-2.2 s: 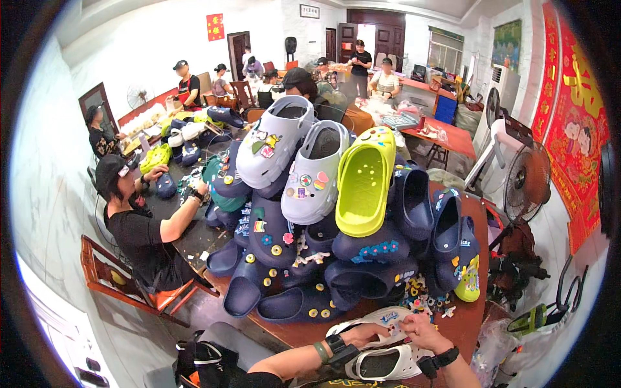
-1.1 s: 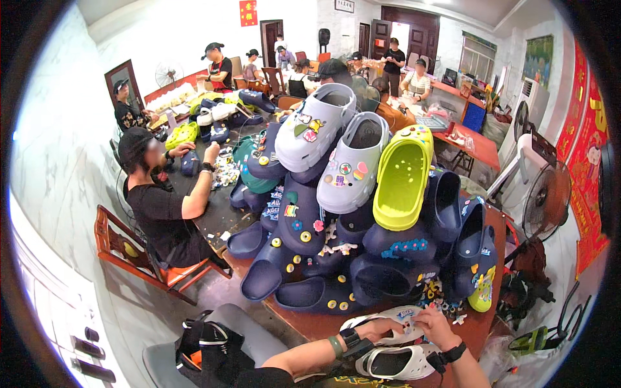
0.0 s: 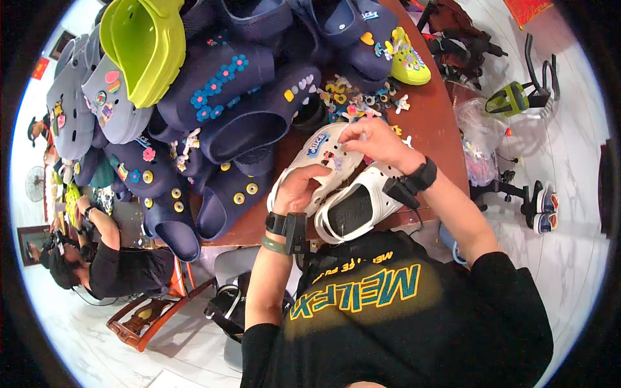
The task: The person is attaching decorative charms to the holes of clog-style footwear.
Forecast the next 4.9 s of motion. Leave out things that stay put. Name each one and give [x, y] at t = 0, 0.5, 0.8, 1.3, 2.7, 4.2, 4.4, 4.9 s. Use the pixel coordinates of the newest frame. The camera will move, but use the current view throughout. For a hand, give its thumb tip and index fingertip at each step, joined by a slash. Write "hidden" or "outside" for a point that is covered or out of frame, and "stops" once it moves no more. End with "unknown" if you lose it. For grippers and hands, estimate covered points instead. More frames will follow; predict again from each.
white clog with blue name charm: [315, 165] [324, 162] [325, 163] [331, 154] [314, 167] [302, 174] stops
left hand: [329, 171]/[334, 152] [337, 170]/[345, 161] [341, 166]/[346, 157] [345, 156]/[350, 144] [292, 148]/[312, 146] [368, 209]/[360, 207] [372, 210]/[363, 209] [367, 195]/[372, 188]
right hand: [344, 147]/[341, 143] [349, 150]/[347, 131] [347, 156]/[345, 139] [352, 144]/[343, 117] [406, 174]/[404, 163] [391, 188]/[380, 172] [389, 191]/[376, 175] [386, 179]/[377, 165]

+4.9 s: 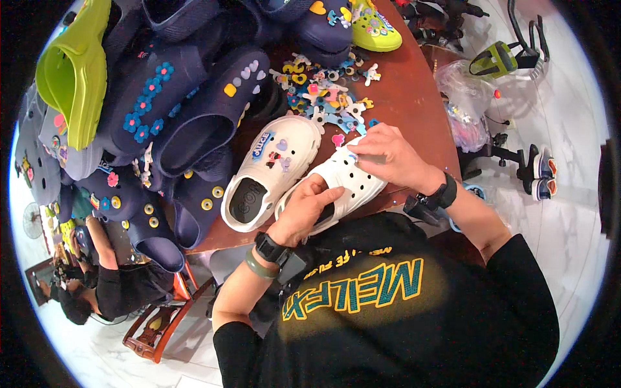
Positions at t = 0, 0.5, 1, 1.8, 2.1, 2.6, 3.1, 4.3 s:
yellow and red character charm: hidden hidden hidden [366, 103] [376, 121] [357, 179] [349, 189] [347, 186]
left hand: [342, 187]/[347, 178] [344, 188]/[350, 169] [346, 189]/[350, 185] [343, 168]/[348, 170] [338, 163]/[347, 165] [337, 160]/[346, 166] [341, 164]/[348, 171] [340, 196]/[331, 199]
right hand: [362, 166]/[351, 151] [362, 169]/[354, 156] [363, 185]/[349, 163] [366, 105]/[363, 98] [387, 128]/[383, 121] [371, 190]/[367, 180] [360, 217]/[358, 192] [371, 204]/[356, 190]

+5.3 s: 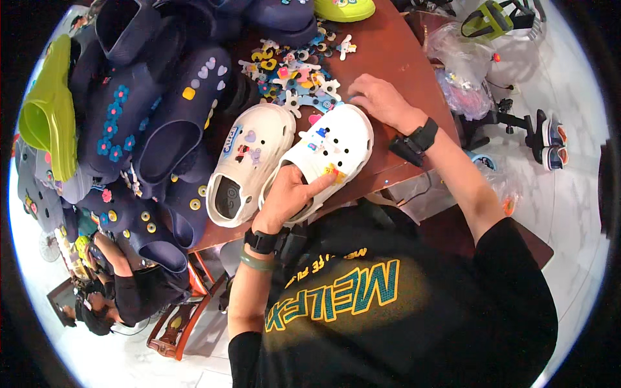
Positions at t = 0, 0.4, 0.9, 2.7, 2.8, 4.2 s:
blue flower charm: [348, 138] [345, 156] [341, 161] hidden hidden [340, 166]
left hand: [335, 179]/[331, 167] [334, 177]/[334, 168] [334, 177]/[336, 169] [360, 157]/[349, 139] [360, 158]/[351, 142] [341, 170]/[338, 152]
right hand: [352, 103]/[351, 94] [352, 162]/[351, 149] [359, 178]/[343, 168] [375, 158]/[359, 154] [376, 161]/[359, 155] [350, 164]/[357, 161]

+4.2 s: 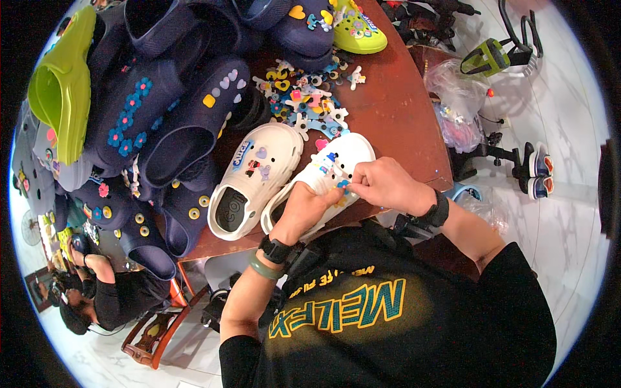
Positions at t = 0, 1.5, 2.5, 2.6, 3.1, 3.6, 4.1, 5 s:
left hand: [342, 191]/[340, 174] [343, 192]/[337, 169] [344, 189]/[340, 165] [344, 188]/[340, 164] [340, 186]/[339, 169] [354, 165]/[351, 153] [353, 167]/[353, 153] [350, 168]/[358, 150]
right hand: [351, 186]/[357, 183] [339, 86]/[336, 78] [343, 159]/[347, 157] [343, 159]/[348, 156] [341, 160]/[348, 145] [366, 160]/[365, 152] [362, 155]/[345, 132] [356, 153]/[341, 134]

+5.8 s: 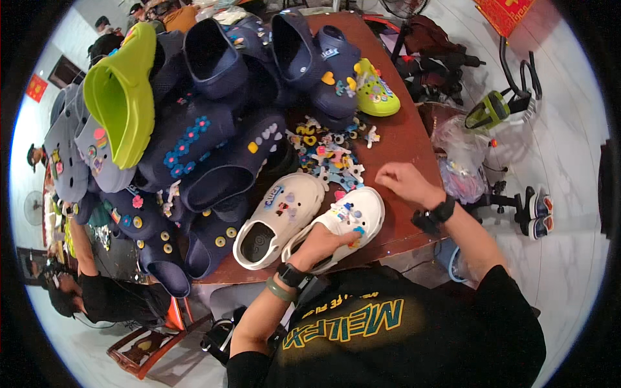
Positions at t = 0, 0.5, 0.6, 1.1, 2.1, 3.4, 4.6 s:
white clog: [340, 228] [342, 228] [341, 227] [343, 229] [343, 228] [340, 226] [357, 217]
pale yellow charm: hidden hidden hidden [374, 180] [366, 227] [365, 218] hidden
left hand: [360, 234]/[356, 215] [358, 237]/[354, 218] [357, 236]/[352, 215] [357, 237]/[353, 217] [357, 234]/[360, 218] [356, 233]/[359, 217] [378, 215]/[379, 203]
right hand: [378, 180]/[377, 178] [357, 137]/[355, 134] [357, 136]/[353, 132] [370, 187]/[370, 175] [368, 249]/[363, 235] [377, 221]/[376, 215] [390, 206]/[374, 179]

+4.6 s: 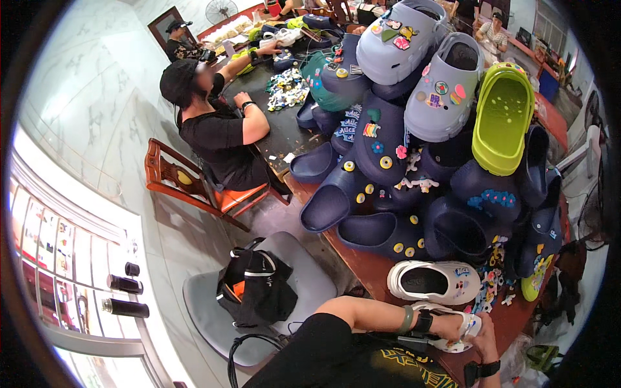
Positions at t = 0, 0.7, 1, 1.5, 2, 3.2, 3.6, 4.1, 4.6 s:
white clog with blue name charm: [435, 282] [435, 282] [435, 282] [435, 282] [435, 282] [425, 284] [426, 282] [468, 314] [478, 330]
white clog: [446, 327] [441, 327] [442, 323] [450, 325] [450, 324] [442, 331] [443, 329] [471, 358] [482, 362]
left hand: [462, 341]/[469, 336] [451, 342]/[459, 334] [447, 339]/[455, 327] [450, 339]/[456, 327] [449, 339]/[456, 327] [430, 323]/[421, 303] [430, 318]/[436, 300] [464, 344]/[478, 327] [472, 362]/[475, 350]
right hand: [463, 343]/[477, 319] [459, 343]/[479, 327] [454, 350]/[473, 335] [507, 298]/[508, 294] [495, 297]/[497, 292] [466, 337]/[470, 334] [466, 335]/[469, 333] [497, 379]/[503, 362] [515, 377]/[515, 372]

